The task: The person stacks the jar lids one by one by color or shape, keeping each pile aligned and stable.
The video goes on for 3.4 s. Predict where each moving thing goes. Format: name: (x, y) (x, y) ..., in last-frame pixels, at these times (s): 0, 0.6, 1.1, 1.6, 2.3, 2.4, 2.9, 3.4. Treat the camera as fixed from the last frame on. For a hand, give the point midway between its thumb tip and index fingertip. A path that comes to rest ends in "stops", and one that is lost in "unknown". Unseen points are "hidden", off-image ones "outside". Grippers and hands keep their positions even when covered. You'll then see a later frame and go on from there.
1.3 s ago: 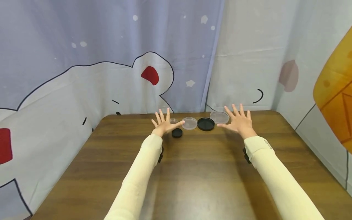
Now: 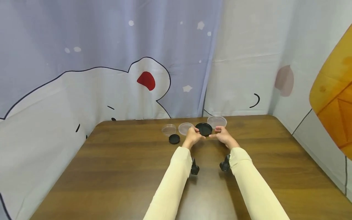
large black lid: hidden (203, 129) (202, 128) (203, 129) (198, 131) (195, 132) (189, 143) (189, 148)

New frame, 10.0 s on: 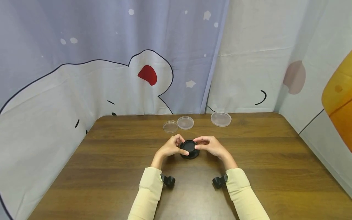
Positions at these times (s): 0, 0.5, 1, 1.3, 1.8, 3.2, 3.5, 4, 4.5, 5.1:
left hand: (184, 148) (185, 149) (185, 149) (185, 150) (185, 148) (212, 120) (212, 120) (212, 122) (214, 119) (215, 117)
right hand: (192, 143) (193, 145) (193, 146) (193, 146) (193, 146) (226, 121) (224, 121) (225, 121) (228, 120) (229, 119)

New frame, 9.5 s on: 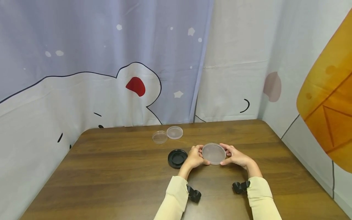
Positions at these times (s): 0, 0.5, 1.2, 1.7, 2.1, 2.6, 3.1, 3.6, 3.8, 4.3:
medium clear lid: (175, 133) (175, 133) (175, 133) (175, 133) (175, 133) (175, 133) (175, 133) (176, 127) (178, 124) hidden
left hand: (204, 154) (204, 154) (201, 149) (186, 131) (170, 129) (169, 133) (170, 134) (172, 127) (172, 124) unknown
right hand: (217, 153) (218, 149) (222, 140) (213, 126) (189, 125) (181, 131) (180, 133) (182, 128) (183, 124) unknown

